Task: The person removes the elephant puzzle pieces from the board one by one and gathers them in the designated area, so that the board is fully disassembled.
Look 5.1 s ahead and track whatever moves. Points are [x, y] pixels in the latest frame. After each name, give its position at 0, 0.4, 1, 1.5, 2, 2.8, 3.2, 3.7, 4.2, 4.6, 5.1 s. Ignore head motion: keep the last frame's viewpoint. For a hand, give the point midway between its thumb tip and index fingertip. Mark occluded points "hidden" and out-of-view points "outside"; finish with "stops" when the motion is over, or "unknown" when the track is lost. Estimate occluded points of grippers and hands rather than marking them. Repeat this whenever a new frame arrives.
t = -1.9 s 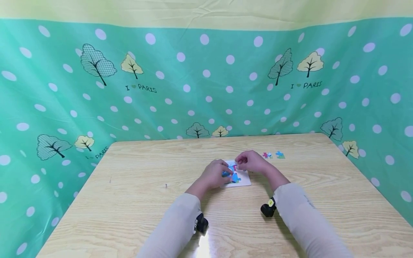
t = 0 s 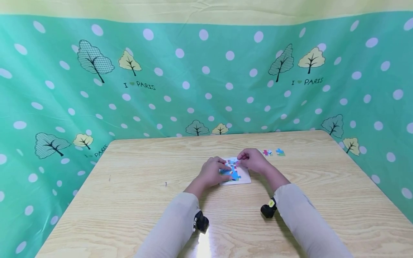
pale blue and pink puzzle piece: [233, 162] [238, 161] [247, 163] [254, 163] [260, 163] [259, 162] [259, 162] [258, 164] [256, 164] [256, 164] hidden
right hand: [236, 161] [241, 161] [250, 165] [257, 165] [264, 164] [261, 164] [261, 164] [261, 164] [259, 161] [254, 160] [245, 162]

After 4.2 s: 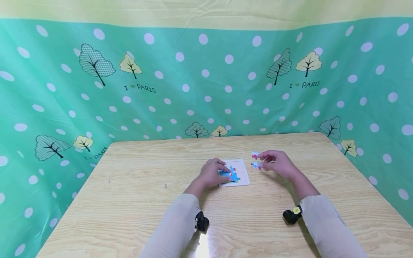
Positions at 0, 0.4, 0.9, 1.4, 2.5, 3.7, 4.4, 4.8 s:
blue puzzle piece with elephant eye: [233, 171] [233, 171] [233, 171] [233, 171] [231, 172] [239, 168] [249, 169] [254, 169]
right hand: [258, 162] [253, 161] [244, 163] [235, 166] [233, 175] [242, 168] [251, 168] [257, 169]

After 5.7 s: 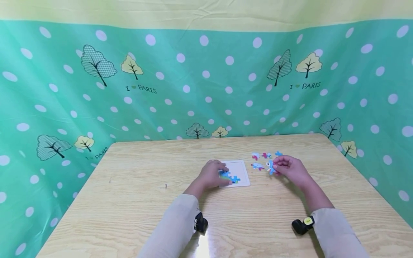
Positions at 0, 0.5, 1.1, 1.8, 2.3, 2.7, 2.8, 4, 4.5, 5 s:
right hand: [273, 166] [275, 163] [274, 163] [273, 163] [275, 161] [272, 160] [271, 159] [251, 164] [245, 168] [238, 170]

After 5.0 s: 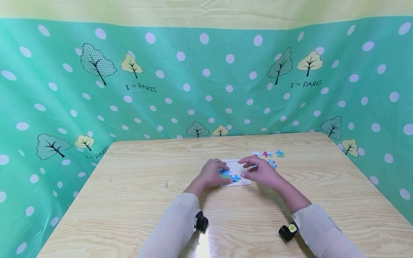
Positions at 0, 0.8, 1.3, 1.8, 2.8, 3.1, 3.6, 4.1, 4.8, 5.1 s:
blue and green puzzle piece: [236, 178] [236, 178] [236, 178] [236, 178] [236, 178] [236, 178] [235, 177] [237, 175] [243, 174] [248, 172]
right hand: [238, 169] [232, 177] [234, 179] [234, 180] [235, 180] [235, 180] [235, 178] [238, 175] [245, 174] [249, 173]

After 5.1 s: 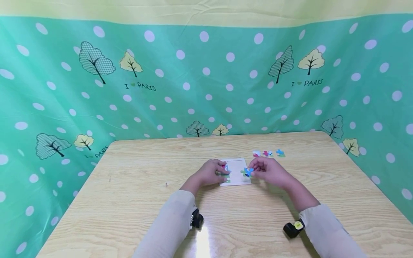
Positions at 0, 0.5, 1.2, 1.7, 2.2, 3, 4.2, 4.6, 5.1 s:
blue and green puzzle piece: [248, 172] [254, 170] [266, 168] [275, 166] [284, 164] [288, 162] stops
right hand: [249, 173] [256, 171] [268, 168] [276, 166] [286, 162] [289, 160] [288, 163] [289, 161] [289, 156]

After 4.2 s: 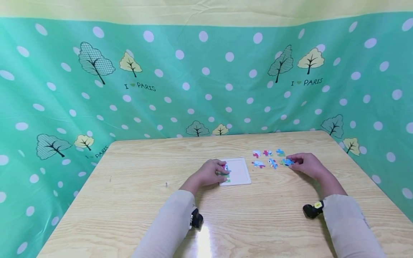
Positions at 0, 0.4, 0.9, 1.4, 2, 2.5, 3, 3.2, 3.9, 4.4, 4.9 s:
right hand: [288, 163] [289, 161] [289, 155] [282, 152] [268, 154] [262, 154] [252, 156] [249, 156] [238, 157] [227, 161] [225, 167]

